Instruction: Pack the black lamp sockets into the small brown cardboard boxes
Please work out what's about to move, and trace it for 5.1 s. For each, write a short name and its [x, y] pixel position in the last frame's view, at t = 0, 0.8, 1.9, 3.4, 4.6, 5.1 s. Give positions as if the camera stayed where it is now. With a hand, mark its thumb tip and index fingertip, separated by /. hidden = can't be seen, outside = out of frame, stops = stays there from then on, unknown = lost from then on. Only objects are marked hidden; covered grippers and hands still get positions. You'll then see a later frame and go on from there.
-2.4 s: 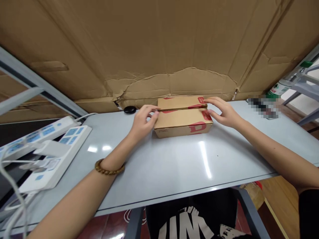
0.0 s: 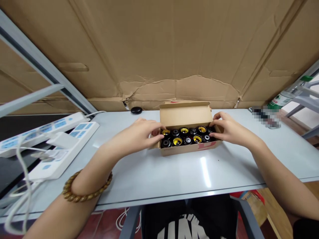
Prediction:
black lamp socket: [210, 130] [219, 117] [226, 119] stops
black lamp socket: [206, 138] [206, 138] [209, 137] [231, 121] hidden hidden
black lamp socket: [184, 131] [184, 131] [186, 131] [236, 107] hidden hidden
left hand: [166, 134]/[165, 135] [172, 133]/[170, 133] [189, 131]/[188, 130] [220, 115]/[220, 119] [174, 136]/[182, 135] [184, 132]/[176, 135]
right hand: [210, 135]/[211, 130] [223, 117]/[224, 112] [202, 140]/[208, 139] [240, 104]/[233, 96] [230, 115]/[231, 113] [237, 107]/[234, 110]

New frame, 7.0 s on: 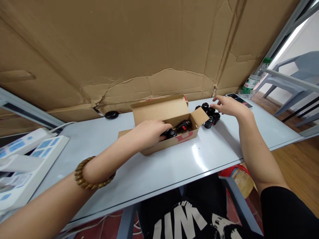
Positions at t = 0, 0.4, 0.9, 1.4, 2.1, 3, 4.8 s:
black lamp socket: [170, 133] [170, 132] [191, 113] hidden hidden [214, 127] [214, 127]
black lamp socket: hidden hidden hidden [173, 133] [197, 124] [223, 122] [222, 122]
black lamp socket: [183, 126] [183, 126] [183, 126] [183, 126] hidden [182, 127] [224, 132]
left hand: [166, 136]/[170, 134] [168, 136]/[173, 133] [189, 120]/[198, 96] [165, 136]/[176, 133] [198, 126]/[193, 114] [165, 138]/[166, 142] unknown
right hand: [210, 106]/[213, 104] [210, 99]/[210, 100] [191, 122]/[187, 108] unknown

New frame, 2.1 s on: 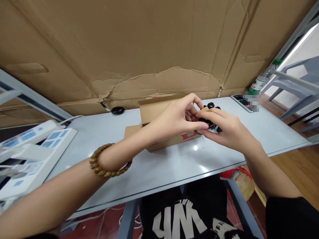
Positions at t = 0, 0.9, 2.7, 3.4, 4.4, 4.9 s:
black lamp socket: [205, 123] [228, 123] [227, 123] hidden hidden hidden
black lamp socket: hidden [187, 126] [229, 133] stops
black lamp socket: hidden hidden hidden hidden [212, 129] [230, 115]
left hand: [206, 125]/[201, 112] [169, 135]/[170, 140] unknown
right hand: [202, 128]/[195, 115] [227, 129]/[225, 119] [225, 135]/[229, 128] [227, 131]/[225, 131] [215, 130]/[217, 120] [229, 114]/[229, 111]

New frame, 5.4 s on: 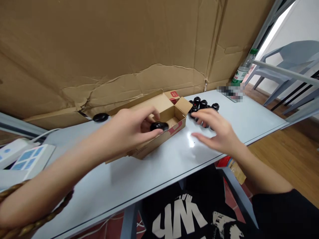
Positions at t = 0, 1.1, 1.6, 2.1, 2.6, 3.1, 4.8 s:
small brown cardboard box: [155, 129] [63, 167] [25, 170] outside stops
small brown cardboard box: [169, 96] [169, 96] [153, 107] [154, 118] [157, 140] [163, 137] [163, 137]
right hand: [195, 129]/[192, 115] [219, 108]/[218, 96] [155, 105]/[154, 95] unknown

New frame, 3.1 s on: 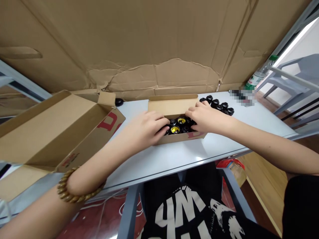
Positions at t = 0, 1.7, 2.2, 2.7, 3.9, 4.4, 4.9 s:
black lamp socket: hidden hidden [172, 122] [172, 113] [216, 88] [215, 98] hidden
right hand: [193, 125]/[190, 120] [193, 123]/[194, 124] [185, 130]/[191, 134] unknown

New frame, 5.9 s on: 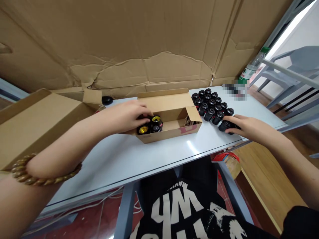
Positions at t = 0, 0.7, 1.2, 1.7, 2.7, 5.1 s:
pair of black lamp sockets: [149, 125] [148, 125] [149, 127] [155, 115] [206, 121] [208, 119]
black lamp socket: [156, 127] [156, 127] [156, 127] [156, 127] [173, 127] [216, 129]
left hand: [148, 119]/[150, 120] [144, 128]/[155, 125] [150, 124]/[148, 129] [151, 112]/[150, 116] [169, 130]/[173, 133] unknown
right hand: [225, 130]/[221, 121] [226, 128]/[227, 118] [226, 128]/[228, 117] [228, 126]/[231, 115] [202, 126]/[206, 121] [216, 125]/[211, 113]

